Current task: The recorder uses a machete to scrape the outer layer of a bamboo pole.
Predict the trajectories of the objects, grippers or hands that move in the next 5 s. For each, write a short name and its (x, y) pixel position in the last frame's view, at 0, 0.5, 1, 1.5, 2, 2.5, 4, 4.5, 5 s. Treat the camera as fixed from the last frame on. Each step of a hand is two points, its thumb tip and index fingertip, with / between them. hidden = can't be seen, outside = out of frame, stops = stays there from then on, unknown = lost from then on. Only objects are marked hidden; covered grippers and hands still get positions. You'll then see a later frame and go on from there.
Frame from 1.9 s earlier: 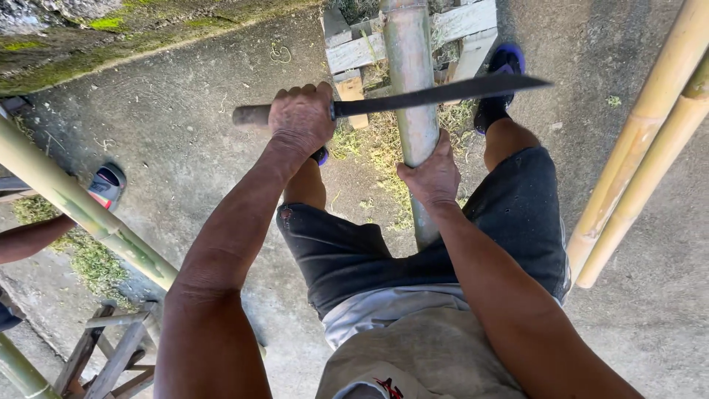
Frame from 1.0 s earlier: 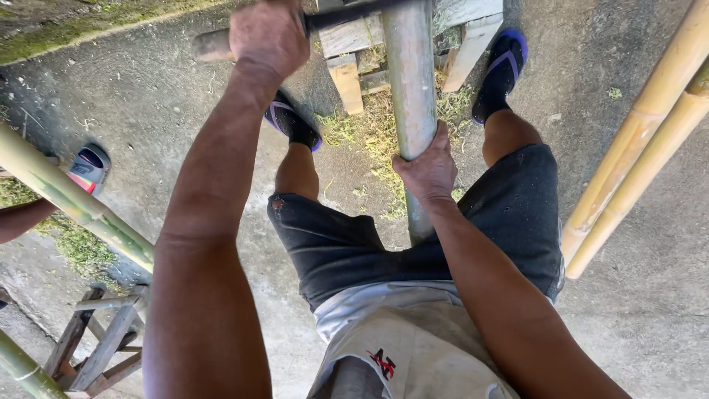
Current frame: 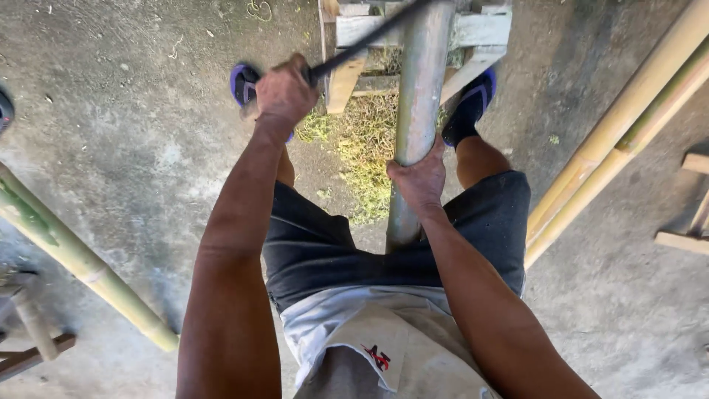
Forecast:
machete with dark blade and wooden handle: (354, 50) (373, 59) (377, 66) (402, 90) (315, 38) (291, 22) (360, 68) (392, 92) (391, 84)
scraped gray-green bamboo pole: (418, 116) (421, 111) (425, 113) (415, 120) (404, 102) (397, 97) (421, 112) (425, 121) (425, 121)
left hand: (309, 82)/(305, 74) (321, 109)/(315, 106) (324, 121)/(321, 115) (317, 124)/(314, 124) (235, 24)/(210, 23) outside (326, 104)/(318, 97) (364, 137)/(356, 133) (350, 133)/(339, 127)
right hand: (392, 161)/(435, 127) (392, 160)/(437, 128) (393, 160)/(440, 128) (386, 160)/(432, 128) (385, 157)/(428, 121) (377, 157)/(424, 119) (395, 165)/(435, 131) stops

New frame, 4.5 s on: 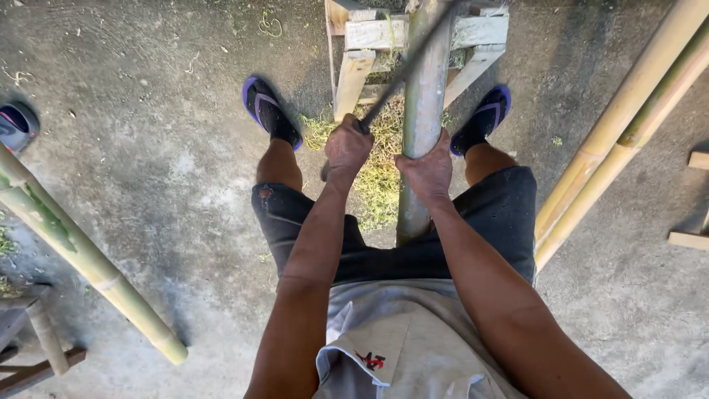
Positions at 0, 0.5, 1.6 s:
machete with dark blade and wooden handle: (392, 89) (391, 80) (406, 16)
scraped gray-green bamboo pole: (423, 111) (424, 111) (418, 86)
left hand: (367, 132)/(359, 129) (353, 128)/(343, 123) (332, 50)/(325, 39)
right hand: (398, 153)/(438, 123) (401, 153)/(442, 120) (424, 106)/(447, 91)

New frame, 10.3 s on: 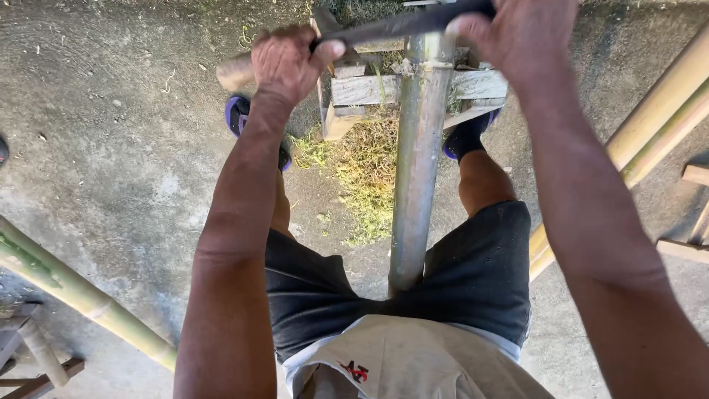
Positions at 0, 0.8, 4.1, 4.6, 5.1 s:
machete with dark blade and wooden handle: (401, 24) (392, 39) (388, 53) (387, 11) (371, 19)
left hand: (341, 52)/(309, 58) (341, 58)/(304, 65) (365, 63)/(328, 69) (357, 29)/(320, 32) (356, 33)/(317, 35)
right hand: (450, 38)/(479, 34) (460, 36)/(489, 9) (457, 54)/(475, 33) unknown

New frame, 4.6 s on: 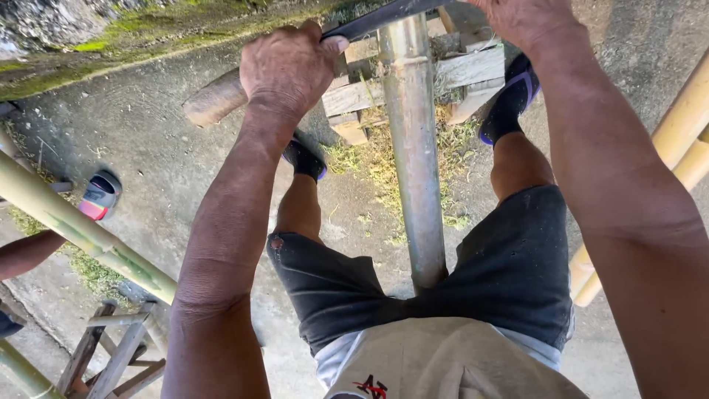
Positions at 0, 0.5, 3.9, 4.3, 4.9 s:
machete with dark blade and wooden handle: (373, 19) (366, 28) (381, 34) (374, 34) (373, 27)
left hand: (343, 44)/(313, 53) (342, 49)/(310, 56) (336, 67)/(306, 83) (329, 67)/(303, 77) (336, 51)/(305, 62)

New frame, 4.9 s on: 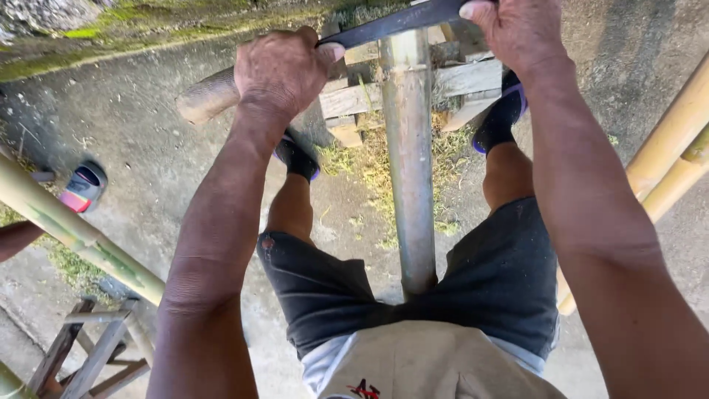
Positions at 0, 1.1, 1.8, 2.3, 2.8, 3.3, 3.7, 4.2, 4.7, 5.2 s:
machete with dark blade and wooden handle: (379, 28) (378, 28) (390, 38) (372, 25) (389, 39) (385, 35) (385, 22) (384, 44) (389, 20) (396, 22)
left hand: (342, 50)/(309, 58) (350, 43)/(319, 61) (349, 60)/(321, 68) (343, 56)/(317, 57) (345, 59)/(316, 68) (345, 61)/(316, 72) (344, 51)/(318, 67) (352, 58)/(320, 64) (347, 46)/(322, 49) (350, 55)/(326, 60)
right hand: (457, 10)/(468, 5) (478, 24)/(484, 5) (483, 18)/(492, 7) (481, 15)/(497, 4) (486, 26)/(492, 13) (481, 20)/(491, 4) (486, 14)/outside (484, 37)/(486, 16) (492, 3)/outside (495, 6)/outside

